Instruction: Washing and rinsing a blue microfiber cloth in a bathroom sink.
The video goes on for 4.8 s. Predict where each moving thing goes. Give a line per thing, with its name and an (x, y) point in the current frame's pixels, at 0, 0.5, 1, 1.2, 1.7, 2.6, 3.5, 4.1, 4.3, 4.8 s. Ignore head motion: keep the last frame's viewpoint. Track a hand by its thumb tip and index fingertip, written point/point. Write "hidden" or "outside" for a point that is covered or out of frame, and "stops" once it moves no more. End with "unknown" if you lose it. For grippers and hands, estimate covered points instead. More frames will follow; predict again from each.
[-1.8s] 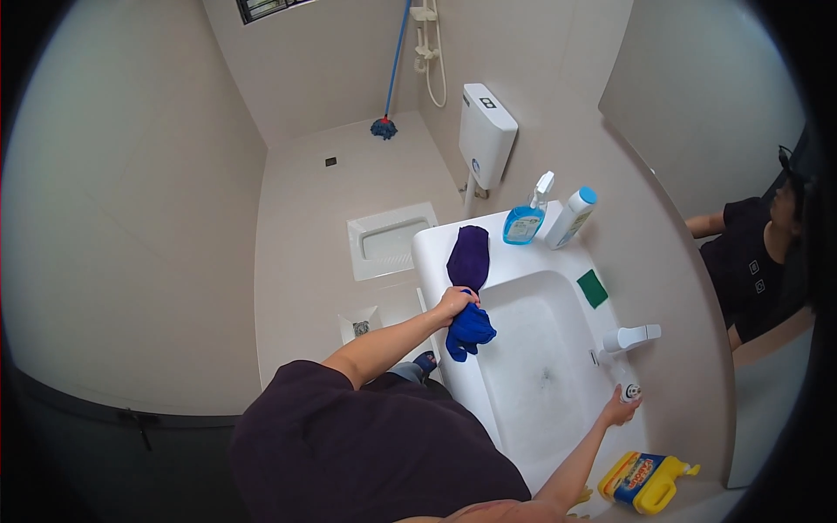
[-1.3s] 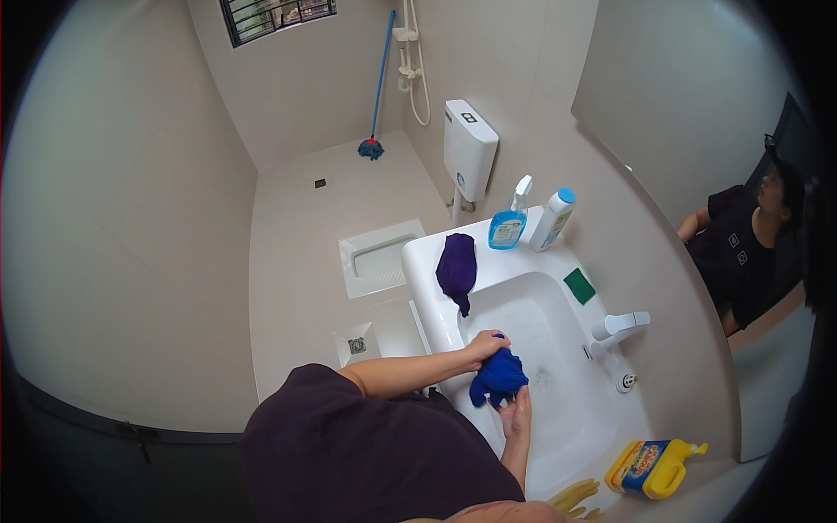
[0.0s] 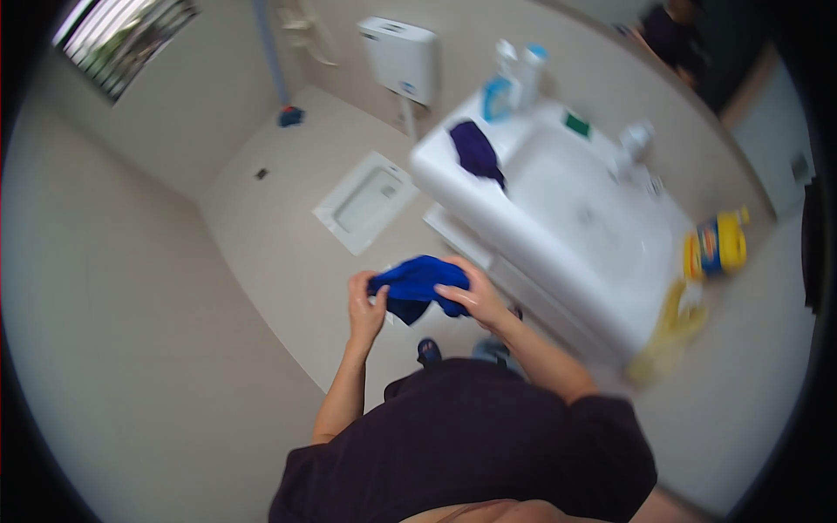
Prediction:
blue microfiber cloth: (420, 285) (446, 288) (612, 327) (625, 317) (499, 219) (581, 276) (608, 290) (606, 287) (612, 283) (604, 273)
left hand: (384, 288)/(375, 275) (419, 286)/(429, 279) (570, 332)/(601, 306) (517, 297)/(529, 277) (408, 304)/(407, 294) (395, 314)/(394, 306) (466, 217)/(446, 200) (492, 187)/(478, 167) (492, 171)/(478, 150) (484, 173)/(472, 155)
right hand: (438, 292)/(434, 270) (470, 290)/(470, 266) (626, 328)/(635, 319) (595, 329)/(627, 308) (474, 230)/(462, 208) (558, 293)/(571, 268) (605, 309)/(610, 289) (606, 307)/(611, 288) (612, 296)/(617, 282) (610, 279)/(613, 267)

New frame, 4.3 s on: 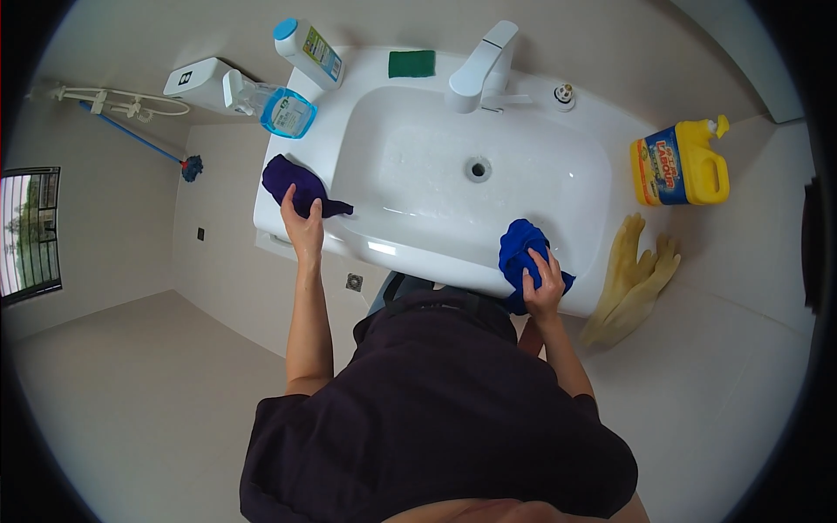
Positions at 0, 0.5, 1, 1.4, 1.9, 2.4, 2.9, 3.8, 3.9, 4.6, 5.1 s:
blue microfiber cloth: (524, 255) (504, 245) (385, 151) (430, 154) (499, 199) (527, 221) (448, 187) (421, 201) (448, 210) (441, 186) (441, 186)
left hand: (317, 201)/(292, 186) (320, 193)/(299, 182) (322, 196)/(301, 184) (320, 197)/(298, 185) (320, 194)/(300, 183) (318, 197)/(299, 185) (318, 198)/(299, 186) (316, 195)/(297, 183) (313, 199)/(295, 188) (359, 181)/(352, 165) (455, 126)/(465, 128)
right hand: (527, 272)/(531, 252) (518, 254)/(520, 235) (368, 177)/(382, 148) (424, 163)/(423, 136) (533, 184)/(530, 174) (546, 248)/(552, 207) (485, 192)/(466, 165) (426, 212)/(409, 212) (455, 221)/(444, 222) (510, 123)/(529, 105) (502, 124)/(512, 106)

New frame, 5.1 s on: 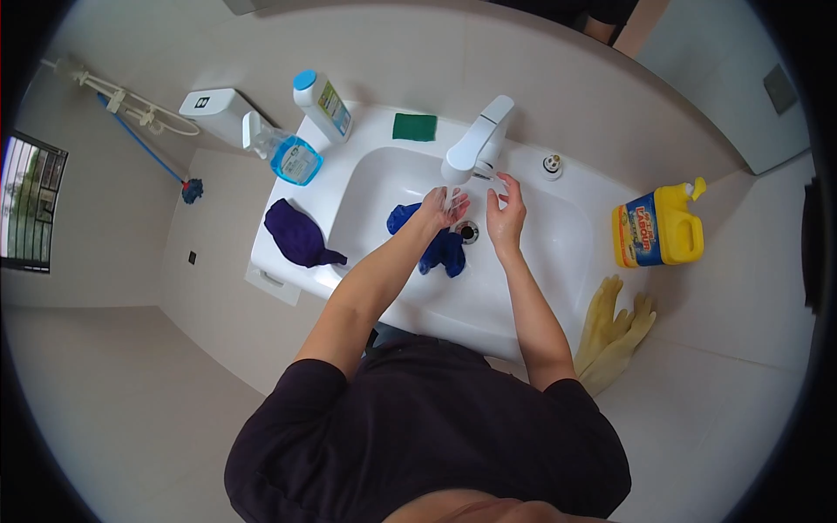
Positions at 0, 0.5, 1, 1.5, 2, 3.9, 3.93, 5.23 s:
blue microfiber cloth: (438, 248) (438, 248) (438, 248) (438, 248) (438, 248) (454, 220) (456, 220) (385, 200)
left hand: (448, 189)/(458, 191) (433, 192)/(428, 197) (437, 187)/(447, 189) (460, 183)/(464, 193) (464, 184)/(452, 200) (446, 225)/(433, 216) (447, 224)/(434, 215) (336, 128)/(351, 132)
right hand: (492, 191)/(502, 174) (437, 187)/(432, 186) (444, 178)/(435, 187) (471, 181)/(459, 191) (463, 198)/(454, 209) (496, 180)/(491, 192) (502, 180)/(497, 192) (468, 240)/(480, 242)

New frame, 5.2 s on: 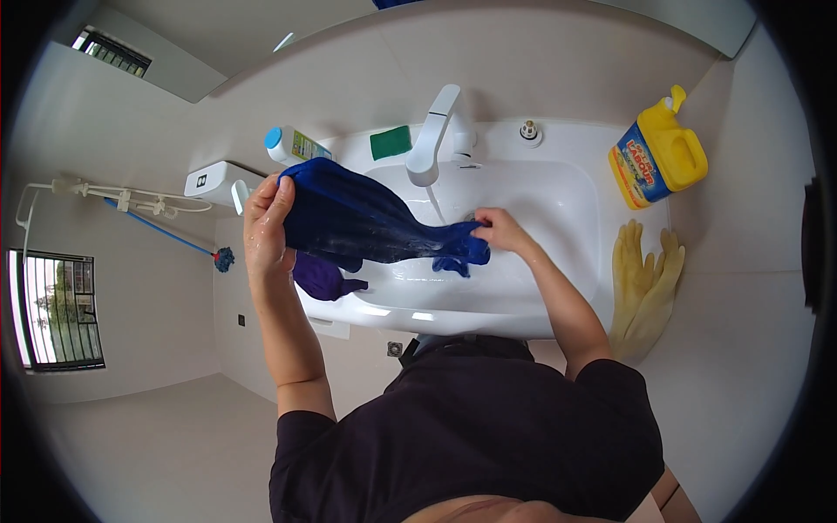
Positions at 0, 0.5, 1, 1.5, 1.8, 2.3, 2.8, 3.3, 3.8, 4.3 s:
blue microfiber cloth: (366, 222) (421, 230) (428, 238) (439, 216) (434, 223) (439, 221) (472, 203) (449, 216) (439, 224) (436, 203)
left hand: (291, 178)/(306, 176) (368, 207)/(371, 214) (422, 211)/(432, 211) (458, 202)/(460, 191) (464, 213)/(457, 190) (432, 199)/(438, 184) (437, 198)/(446, 185) (415, 206)/(431, 202) (370, 213)/(369, 200) (363, 199)/(356, 206)
right hand: (473, 232)/(485, 230) (463, 200)/(473, 206) (420, 193)/(419, 185) (438, 265)/(433, 258) (481, 195)/(483, 202) (482, 187)/(477, 177) (528, 170)/(528, 160) (496, 189)/(494, 174) (485, 210)/(488, 200) (486, 168)/(495, 165)

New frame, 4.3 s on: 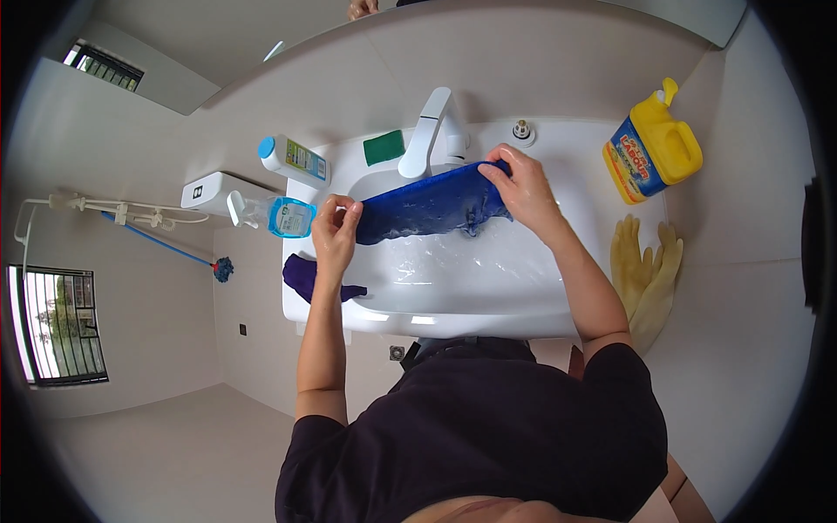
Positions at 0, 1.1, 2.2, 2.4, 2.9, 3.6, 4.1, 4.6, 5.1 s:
blue microfiber cloth: (432, 207) (445, 220) (442, 224) (440, 223) (416, 224) (466, 243) (469, 255) (455, 232) (431, 216)
left hand: (359, 205)/(352, 212) (430, 213)/(443, 209) (425, 213)/(439, 211) (417, 218)/(434, 217) (410, 200)/(430, 206) (468, 237)/(475, 234) (495, 279)/(494, 270) (435, 232)/(435, 233) (416, 222)/(414, 218)
right hand: (480, 170)/(490, 166) (428, 232)/(435, 235) (466, 203)/(457, 217) (468, 190)/(444, 193) (406, 224)/(411, 213) (443, 205)/(445, 222) (443, 254)/(446, 255) (463, 210)/(464, 215) (432, 224)/(436, 187)

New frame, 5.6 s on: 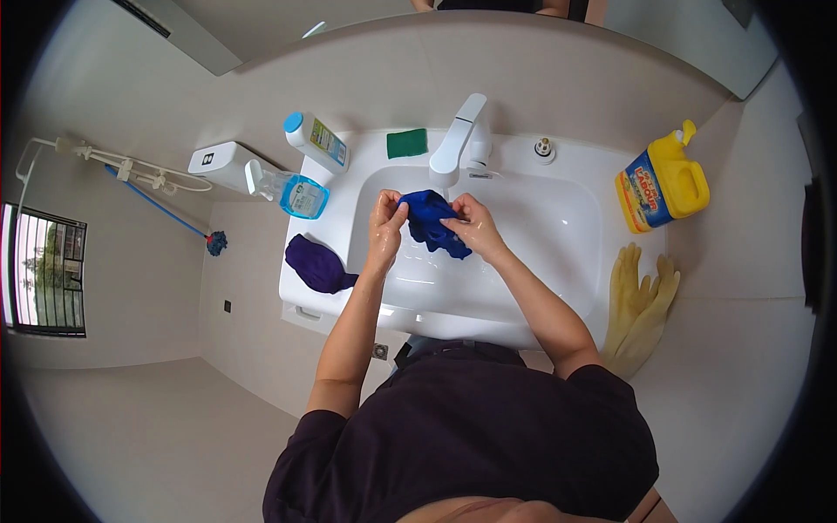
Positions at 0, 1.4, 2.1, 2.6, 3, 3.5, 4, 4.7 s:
blue microfiber cloth: (433, 221) (416, 218) (464, 215) (512, 215) (480, 212) (432, 218) (436, 229) (408, 212)
left hand: (407, 202)/(404, 200) (325, 204)/(328, 199) (386, 198)/(390, 193) (444, 194)/(445, 190) (415, 194)/(408, 193) (399, 195)/(389, 193) (434, 212)/(431, 203) (364, 204)/(366, 202)
right hand: (442, 223)/(448, 212) (482, 195)/(479, 186) (549, 191)/(547, 181) (594, 204)/(594, 194) (539, 187)/(539, 177) (474, 188)/(470, 179) (443, 197)/(448, 186) (446, 211)/(445, 197)

